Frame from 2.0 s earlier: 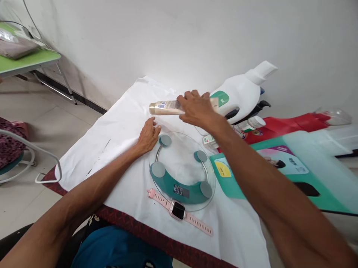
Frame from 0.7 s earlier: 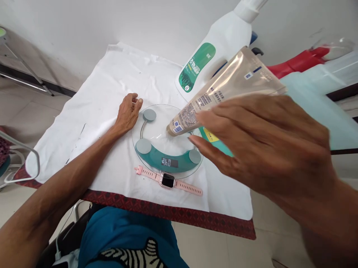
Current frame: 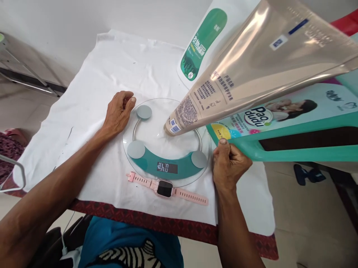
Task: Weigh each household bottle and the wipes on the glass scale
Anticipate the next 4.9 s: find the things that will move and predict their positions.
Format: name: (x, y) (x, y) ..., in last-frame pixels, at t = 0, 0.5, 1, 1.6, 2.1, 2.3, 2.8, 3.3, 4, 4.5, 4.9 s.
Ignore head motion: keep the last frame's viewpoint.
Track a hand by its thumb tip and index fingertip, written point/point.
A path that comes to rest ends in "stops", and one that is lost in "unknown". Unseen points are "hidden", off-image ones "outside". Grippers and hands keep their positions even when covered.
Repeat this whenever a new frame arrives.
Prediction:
beige conditioner tube: (252, 71) (252, 71) (247, 79) outside (331, 168) (325, 171) (317, 177) stops
small clear bottle with green and red label: (243, 75) (243, 75) (243, 75) (243, 75) (243, 75) (243, 75) (253, 66) (242, 67) (198, 93) (190, 112) (190, 116)
left hand: (135, 98)/(135, 99) (134, 97)/(135, 100) (134, 98)/(134, 100) (133, 95)/(134, 100) (186, 74)/(179, 77) (238, 83)/(231, 70) (249, 91)/(240, 69) (244, 94)/(237, 73) (213, 129)/(200, 108) (204, 146)/(189, 118) (204, 138)/(187, 114)
right hand: (222, 139)/(214, 156) (216, 136)/(222, 137) (180, 109)/(183, 113) (254, 154)/(264, 151) (236, 158)/(239, 155) (235, 172)/(265, 164) (273, 192)/(269, 195) unknown

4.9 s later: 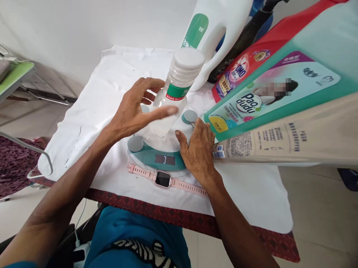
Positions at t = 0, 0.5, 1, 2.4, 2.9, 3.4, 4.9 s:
small clear bottle with green and red label: (173, 95) (173, 94) (171, 97) (130, 18) stops
white detergent jug with green label: (215, 31) (215, 31) (215, 31) (215, 31) (213, 18) hidden hidden
left hand: (178, 104)/(169, 92) (139, 87)/(148, 99) (167, 125)/(162, 97) (139, 38)/(125, 24) (249, 22)/(230, 48) unknown
right hand: (176, 132)/(194, 118) (188, 129)/(198, 114) (182, 133)/(192, 119) unknown

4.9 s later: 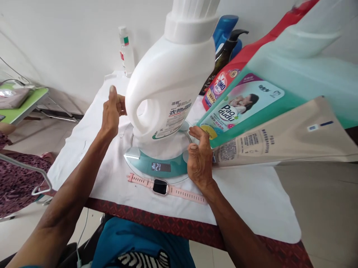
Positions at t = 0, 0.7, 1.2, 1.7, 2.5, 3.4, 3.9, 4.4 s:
white detergent jug with green label: hidden (173, 83) (173, 83) (173, 83) (176, 84) (111, 51) (110, 52) (114, 49)

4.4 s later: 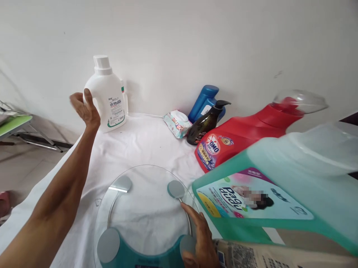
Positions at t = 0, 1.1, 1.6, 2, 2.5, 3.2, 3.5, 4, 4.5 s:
pink and blue pack of wipes: (177, 124) (169, 121) (166, 130) (169, 178) (156, 225) (153, 223) stops
left hand: (87, 89)/(83, 97) (169, 129)/(168, 116) (168, 130)/(155, 129) (163, 182)/(149, 170) (142, 214)/(137, 200) (106, 166)/(105, 183) (107, 166)/(106, 183) (110, 167)/(108, 184) (143, 211)/(133, 180)
right hand: (184, 255)/(185, 205) (174, 238)/(183, 207) (175, 237)/(183, 207) (181, 241)/(187, 207) (183, 248)/(190, 208) (184, 251)/(186, 208) (185, 251)/(186, 208) (185, 253)/(184, 210) (184, 249)/(187, 208)

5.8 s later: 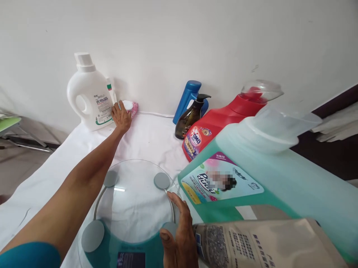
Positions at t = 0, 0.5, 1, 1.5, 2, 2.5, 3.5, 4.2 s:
pink and blue pack of wipes: (129, 109) (122, 114) stops
dark olive pump bottle: (190, 118) (190, 118) (193, 112) (157, 130) (137, 180) (134, 186) stops
left hand: (130, 113)/(122, 103) (187, 122)/(182, 113) (202, 114)/(194, 114) (171, 123)/(159, 124) (158, 188)/(142, 172) (136, 212)/(134, 173) (102, 159)/(105, 169) (105, 172)/(106, 157)
right hand: (161, 232)/(172, 194) (159, 227)/(169, 193) (160, 232)/(170, 195) (160, 224)/(169, 194) (158, 229)/(168, 196) (159, 233)/(167, 196) (157, 233)/(164, 196) (158, 228)/(164, 196)

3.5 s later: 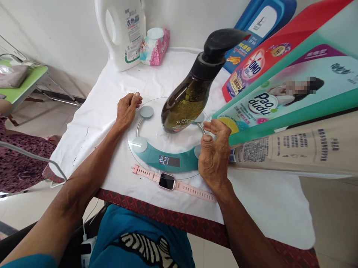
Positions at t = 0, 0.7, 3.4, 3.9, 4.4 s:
beige conditioner tube: (302, 147) (302, 147) (282, 59) (169, 88) (176, 95)
left hand: (142, 89)/(142, 103) (155, 87)/(149, 81) unknown
right hand: (205, 137)/(207, 119) (204, 136)/(207, 120) (194, 135)/(198, 116) (198, 133)/(204, 120) (197, 133)/(203, 122)

